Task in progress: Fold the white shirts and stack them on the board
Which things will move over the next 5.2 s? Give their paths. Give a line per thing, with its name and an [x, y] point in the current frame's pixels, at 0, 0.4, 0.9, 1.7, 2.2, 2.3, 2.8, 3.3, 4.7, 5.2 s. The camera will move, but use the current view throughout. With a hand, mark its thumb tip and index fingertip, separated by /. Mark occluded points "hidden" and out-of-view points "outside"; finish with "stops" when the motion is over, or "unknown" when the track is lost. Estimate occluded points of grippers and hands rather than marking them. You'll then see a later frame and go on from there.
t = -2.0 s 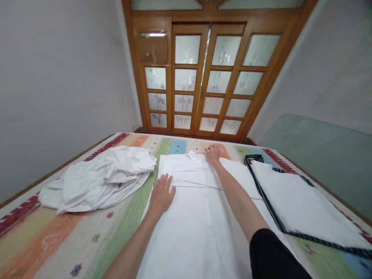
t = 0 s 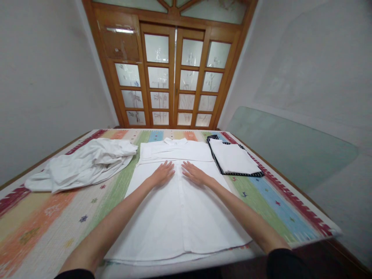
left hand: [174, 173]/[174, 167] [172, 191]/[176, 180] [155, 204]/[155, 185] [132, 183]/[127, 175] [135, 194]/[129, 183] [133, 192]/[127, 182] [132, 192]/[131, 181] [129, 187]/[132, 178] [133, 179]/[134, 173] [134, 178]/[131, 178]
right hand: [183, 174]/[181, 166] [181, 188]/[178, 176] [197, 196]/[199, 179] [214, 203]/[215, 190] [228, 196]/[229, 184] [227, 197]/[227, 184] [223, 194]/[220, 188] [225, 186]/[221, 181] [219, 177]/[217, 172] [218, 176]/[220, 177]

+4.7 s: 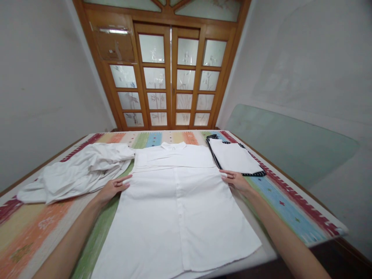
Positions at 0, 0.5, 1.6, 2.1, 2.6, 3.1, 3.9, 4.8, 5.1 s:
white button-up shirt: [176, 200] [177, 200] [177, 205] [177, 205] [177, 204] [176, 202] [176, 203] [176, 187] [175, 187]
left hand: [132, 185]/[133, 178] [133, 183]/[130, 183] [132, 183]/[128, 185] [129, 189]/[125, 183] [122, 193]/[121, 193] [123, 190]/[121, 195] [129, 192]/[122, 194] unknown
right hand: [220, 178]/[219, 173] [220, 178]/[222, 178] [219, 178]/[221, 179] [225, 185]/[227, 180] [231, 186]/[228, 181] [231, 180]/[232, 183] [222, 182]/[225, 180] [225, 175]/[226, 166] [223, 178]/[221, 165]

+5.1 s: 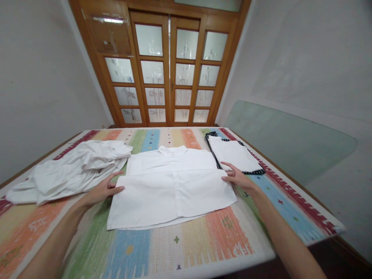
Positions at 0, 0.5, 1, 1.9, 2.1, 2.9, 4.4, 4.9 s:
white button-up shirt: [173, 186] [172, 174] [171, 171] [172, 169] [172, 172] [172, 174] [172, 178] [170, 189]
left hand: [125, 185]/[125, 174] [129, 176]/[127, 165] [128, 152]/[128, 151] [123, 185]/[119, 179] [122, 191]/[119, 185] [123, 198]/[120, 192] [169, 194]/[173, 181] [144, 175]/[140, 162]
right hand: [222, 177]/[220, 164] [217, 173]/[214, 159] [215, 148]/[215, 149] [223, 178]/[223, 172] [223, 182]/[223, 177] [225, 188]/[225, 183] [173, 159]/[177, 146] unknown

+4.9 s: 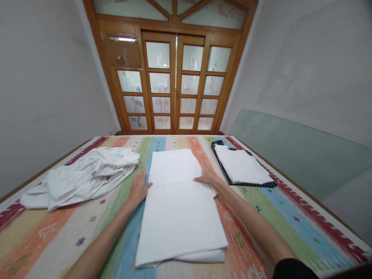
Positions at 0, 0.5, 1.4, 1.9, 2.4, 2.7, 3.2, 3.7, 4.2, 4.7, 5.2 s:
white button-up shirt: [177, 200] [179, 202] [179, 202] [180, 200] [182, 195] [179, 198] [179, 197] [179, 197] [180, 197] [183, 196] [193, 195]
left hand: [150, 184]/[147, 170] [158, 181]/[150, 170] [152, 179]/[153, 175] [145, 173]/[147, 170] [153, 153]/[147, 153] [158, 171]/[152, 172] [154, 172]/[151, 170] [179, 200]/[179, 186] [175, 191]/[175, 179] [164, 182]/[163, 181] [173, 184]/[168, 182]

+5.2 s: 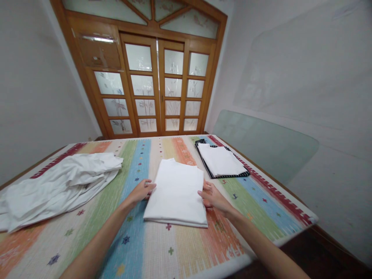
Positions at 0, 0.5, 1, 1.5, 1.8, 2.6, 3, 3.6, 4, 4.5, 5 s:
white button-up shirt: [177, 192] [178, 196] [195, 181] [225, 151] [225, 157] [222, 156] [223, 160] stops
crumpled white shirt: [64, 184] [64, 184] [64, 184] [64, 184] [64, 184] [64, 184] [64, 184] [64, 184] [64, 186] [64, 182] [116, 179]
left hand: [158, 184]/[153, 183] [164, 184]/[166, 188] [178, 180]/[179, 175] [213, 152]/[205, 150] [213, 164]/[205, 161] [208, 159]/[205, 156] [222, 178]/[217, 169] [147, 174]/[149, 168] [90, 173]/[90, 177] [80, 166]/[78, 170] [164, 192]/[165, 195]
right hand: [200, 191]/[201, 182] [196, 195]/[193, 185] [214, 176]/[208, 167] [239, 153]/[239, 149] [237, 161]/[238, 159] [237, 161]/[238, 156] [228, 159]/[230, 156] [205, 163]/[205, 160] [181, 178]/[178, 176] [171, 185]/[168, 183] [159, 168]/[156, 169]

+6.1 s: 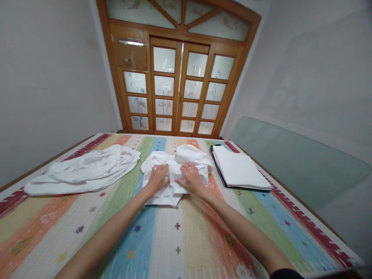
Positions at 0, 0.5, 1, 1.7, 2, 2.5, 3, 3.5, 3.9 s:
crumpled white shirt: [174, 172] [173, 171] [168, 166] [167, 171] [171, 171] [176, 167] [186, 164] [175, 169] [164, 169]
left hand: [169, 178]/[169, 168] [148, 171]/[152, 171] [107, 150]/[110, 155] [119, 160]/[116, 156] [150, 182]/[147, 163] [143, 171]/[141, 156] [157, 177]/[158, 175] [139, 141]/[139, 150] [98, 143]/[99, 148]
right hand: [177, 178]/[179, 170] [216, 150]/[217, 154] [230, 148]/[230, 152] [187, 196]/[187, 188] [174, 190]/[175, 185] [189, 151]/[189, 158] unknown

